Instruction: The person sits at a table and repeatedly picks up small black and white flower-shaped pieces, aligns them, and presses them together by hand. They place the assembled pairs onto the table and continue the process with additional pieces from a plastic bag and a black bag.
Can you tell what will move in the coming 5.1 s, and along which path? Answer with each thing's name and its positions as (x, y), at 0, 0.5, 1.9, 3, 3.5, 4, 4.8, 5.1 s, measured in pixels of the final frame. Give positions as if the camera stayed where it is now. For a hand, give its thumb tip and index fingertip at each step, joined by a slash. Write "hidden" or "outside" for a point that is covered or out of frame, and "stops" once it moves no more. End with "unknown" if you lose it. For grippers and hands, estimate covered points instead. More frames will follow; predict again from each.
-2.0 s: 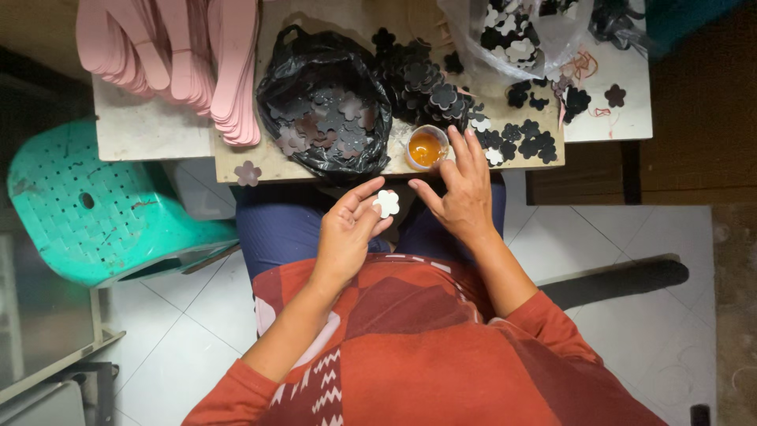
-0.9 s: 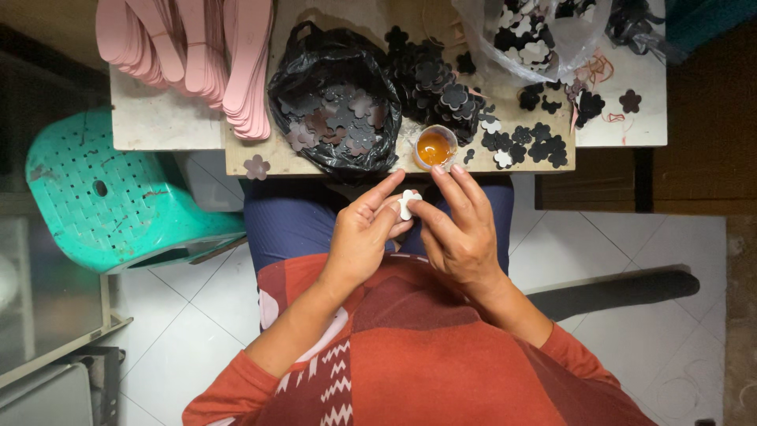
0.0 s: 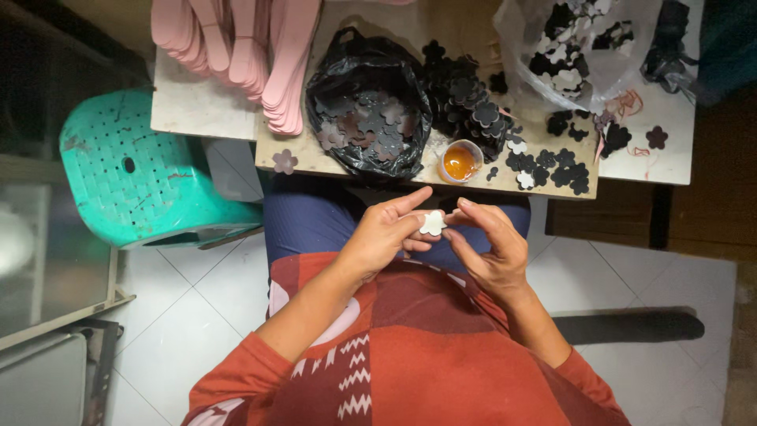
black-and-white flower piece: (433, 222) (476, 231) (571, 223) (453, 137) (484, 97) (468, 124) (474, 100) (439, 94)
brown flower piece: hidden hidden hidden hidden hidden hidden (421, 47) (390, 47)
left hand: (419, 209)/(426, 183) (459, 224)/(465, 198) (485, 70)/(486, 53) outside outside (403, 55)/(389, 33) (422, 33)/(417, 37) (389, 30)/(384, 29)
right hand: (448, 222)/(460, 190) (486, 234)/(512, 199) (581, 228)/(608, 192) (466, 144)/(480, 108) (494, 109)/(510, 69) (481, 130)/(498, 95) (488, 103)/(499, 76) (448, 95)/(461, 70)

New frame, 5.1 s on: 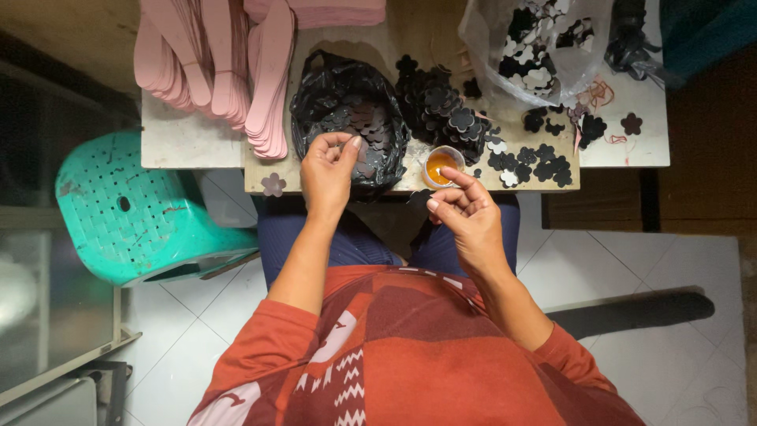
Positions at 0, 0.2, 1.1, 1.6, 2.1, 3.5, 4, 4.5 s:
black-and-white flower piece: (420, 201) (398, 190) (416, 168) (415, 198) (405, 206) (382, 207) (402, 186) (415, 178)
brown flower piece: (360, 150) (340, 147) (399, 171) (408, 198) (399, 205) (382, 207) (402, 186) (415, 178)
left hand: (356, 135)/(350, 132) (332, 135)/(332, 126) (394, 165)/(404, 144) (397, 183)/(406, 167) (386, 195)/(395, 180) (378, 203)/(375, 179) (396, 183)/(379, 157) (414, 177)/(401, 149)
right hand: (430, 204)/(440, 172) (411, 196)/(422, 166) (436, 162)/(445, 121) (430, 191)/(439, 151) (418, 204)/(430, 166) (403, 197)/(417, 167) (406, 191)/(417, 157) (422, 180)/(435, 146)

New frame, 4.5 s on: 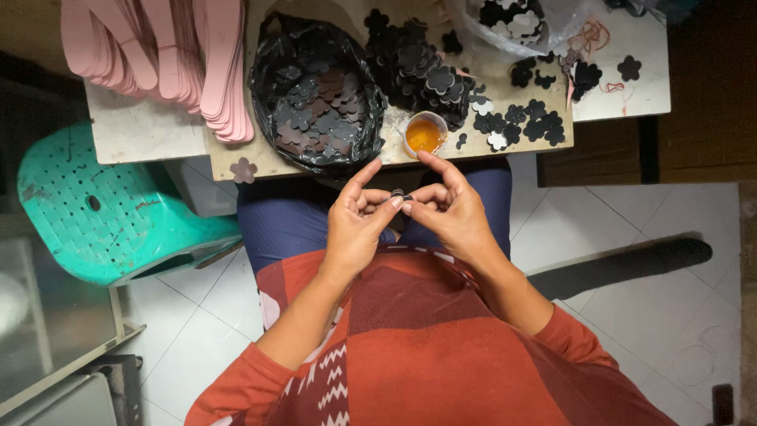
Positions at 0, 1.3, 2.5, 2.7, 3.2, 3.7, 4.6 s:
black-and-white flower piece: (400, 198) (521, 12) hidden hidden hidden hidden hidden
black-and-white flower piece: hidden hidden (532, 64) (472, 86) (465, 83) (481, 92) (508, 97)
left hand: (399, 198)/(379, 158) (431, 139)/(422, 118) (478, 89)/(474, 73) (467, 89)/(467, 85) (452, 92)/(452, 74) (467, 99)/(465, 81) (494, 102)/(483, 67)
right hand: (409, 202)/(424, 150) outside (548, 52)/(556, 22) (499, 76)/(502, 44) (487, 90)/(480, 68) (501, 105)/(492, 85) (527, 101)/(529, 74)

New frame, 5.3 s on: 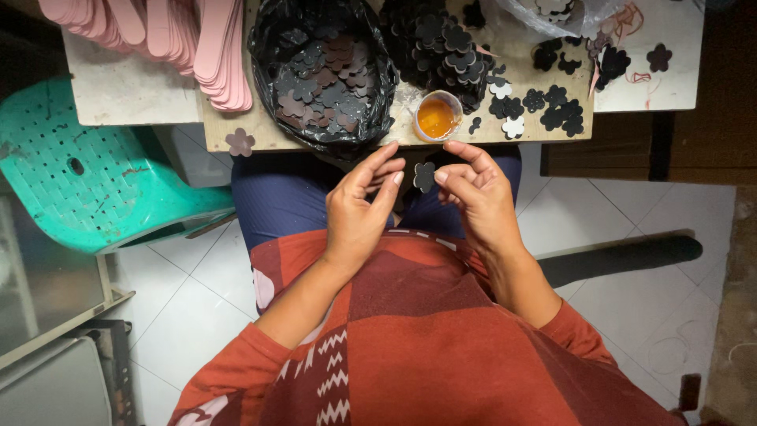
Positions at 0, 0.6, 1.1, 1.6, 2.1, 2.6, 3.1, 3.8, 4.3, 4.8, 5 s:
black-and-white flower piece: (425, 176) (419, 183) (418, 185) (373, 183) (363, 188) (370, 195) (369, 214) (365, 203) stops
brown flower piece: hidden hidden hidden hidden hidden hidden hidden hidden hidden (312, 192) (345, 207)
left hand: (398, 177)/(393, 142) (419, 204)/(411, 160) (386, 182)/(383, 166) (311, 127)/(295, 106) (277, 118)/(257, 98) (256, 92)/(249, 83) (277, 91)/(259, 64) (238, 125)/(228, 112) (248, 99)/(242, 94) (307, 177)/(312, 170) (340, 200)/(340, 194)
right hand: (442, 176)/(449, 150) (437, 186)/(444, 160) (435, 183)/(443, 157) (392, 183)/(403, 154) (377, 187)/(388, 158) (384, 196)/(393, 167) (384, 216)/(396, 186) (381, 204)/(392, 174) stops

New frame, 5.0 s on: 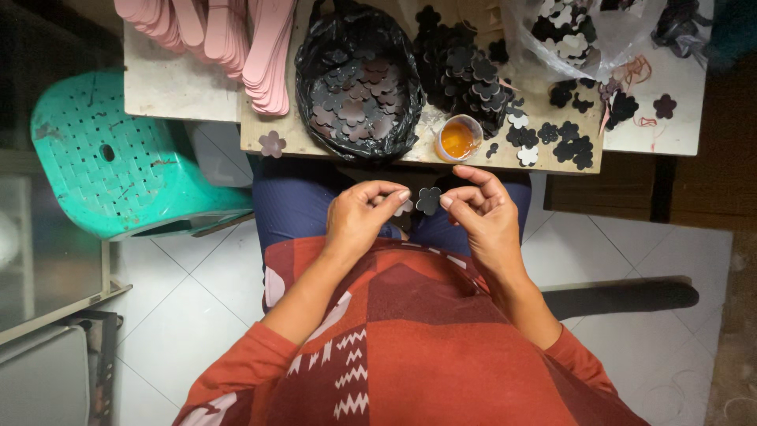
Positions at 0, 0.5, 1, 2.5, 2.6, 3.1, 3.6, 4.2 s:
black-and-white flower piece: (428, 200) (435, 199) (439, 205) (428, 238) (429, 238) (423, 242) (427, 234) (432, 218)
brown flower piece: (402, 204) (400, 194) (414, 204) (423, 241) (425, 240) (422, 242) (426, 234) (431, 219)
left hand: (399, 196)/(397, 191) (400, 184)/(404, 181) (407, 192)/(419, 190) (413, 221)/(431, 222) (422, 230)/(431, 221) (424, 241)/(427, 221) (426, 234)/(424, 205) (397, 200)/(395, 188)
right hand: (446, 200)/(457, 170) (453, 200)/(464, 170) (458, 206)/(469, 175) (447, 236)/(459, 201) (446, 235)/(457, 202) (445, 240)/(457, 205) (443, 234)/(454, 201) (449, 216)/(456, 184)

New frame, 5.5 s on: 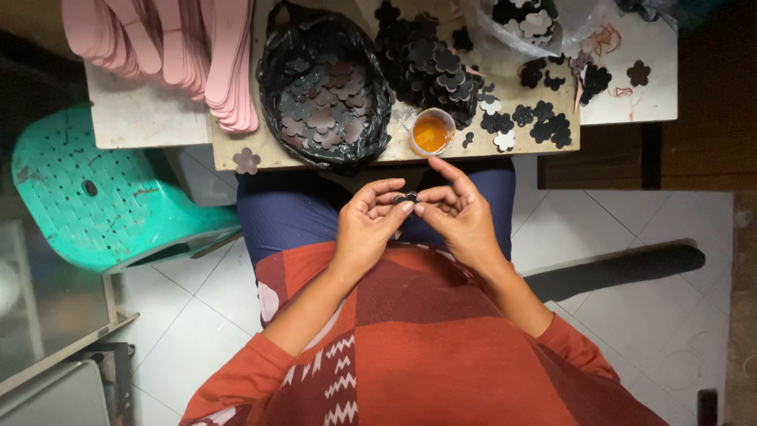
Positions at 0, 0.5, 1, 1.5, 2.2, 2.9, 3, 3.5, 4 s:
black-and-white flower piece: (406, 200) (405, 204) (407, 199) (415, 200) (413, 30) hidden hidden hidden hidden
brown flower piece: (406, 201) (405, 205) (406, 201) (415, 200) (413, 30) hidden hidden hidden hidden
clear plastic bag of flower pieces: (529, 21) (529, 21) (529, 21) (529, 21) (529, 21) (529, 21) (529, 21) outside outside
left hand: (406, 205)/(402, 183) (403, 205)/(400, 187) (402, 204)/(401, 186) (416, 200)/(410, 177) (435, 23)/outside (466, 37)/(463, 19) (475, 30)/(473, 12) (557, 44)/(560, 25) (530, 90)/(533, 76)
right hand: (421, 207)/(433, 159) (420, 209)/(431, 165) (420, 204)/(430, 162) (427, 186)/(439, 147) (474, 182)/(489, 153) (491, 170)/(510, 139) (493, 172)/(514, 140) outside outside

